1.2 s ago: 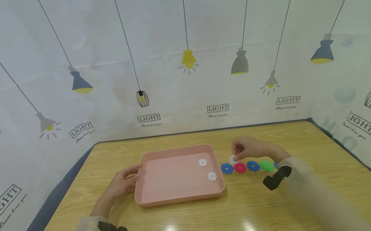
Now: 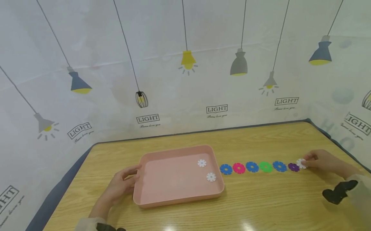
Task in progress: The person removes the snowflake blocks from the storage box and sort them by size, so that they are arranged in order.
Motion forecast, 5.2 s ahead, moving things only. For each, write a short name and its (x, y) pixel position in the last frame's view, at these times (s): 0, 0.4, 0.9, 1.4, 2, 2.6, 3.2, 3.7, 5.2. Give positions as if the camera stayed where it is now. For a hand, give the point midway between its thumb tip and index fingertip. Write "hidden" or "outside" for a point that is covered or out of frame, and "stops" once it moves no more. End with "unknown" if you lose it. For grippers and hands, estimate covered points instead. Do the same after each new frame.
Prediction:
white snowflake block: (202, 163) (202, 163) (202, 163) (202, 163) (202, 163) (202, 163) (202, 164) (201, 163) (236, 160)

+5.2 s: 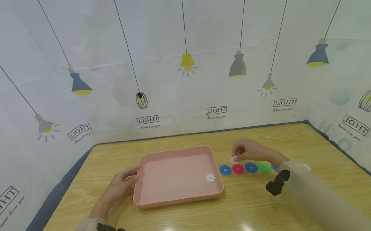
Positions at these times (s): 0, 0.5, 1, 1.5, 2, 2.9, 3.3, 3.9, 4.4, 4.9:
white snowflake block: (235, 160) (281, 159) (313, 164) (316, 167) stops
right hand: (232, 157) (275, 155) (306, 158) (308, 160) (273, 150) (204, 168) (208, 172) (209, 174) (207, 174) (206, 174)

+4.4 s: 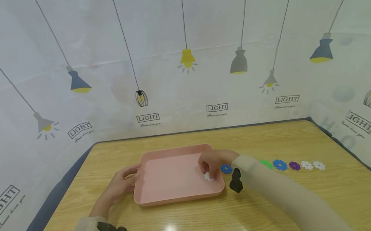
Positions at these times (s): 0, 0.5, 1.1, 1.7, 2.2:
white snowflake block: (209, 176) (207, 176) (251, 151) (318, 161) hidden
right hand: (208, 173) (207, 173) (248, 148) (311, 156) unknown

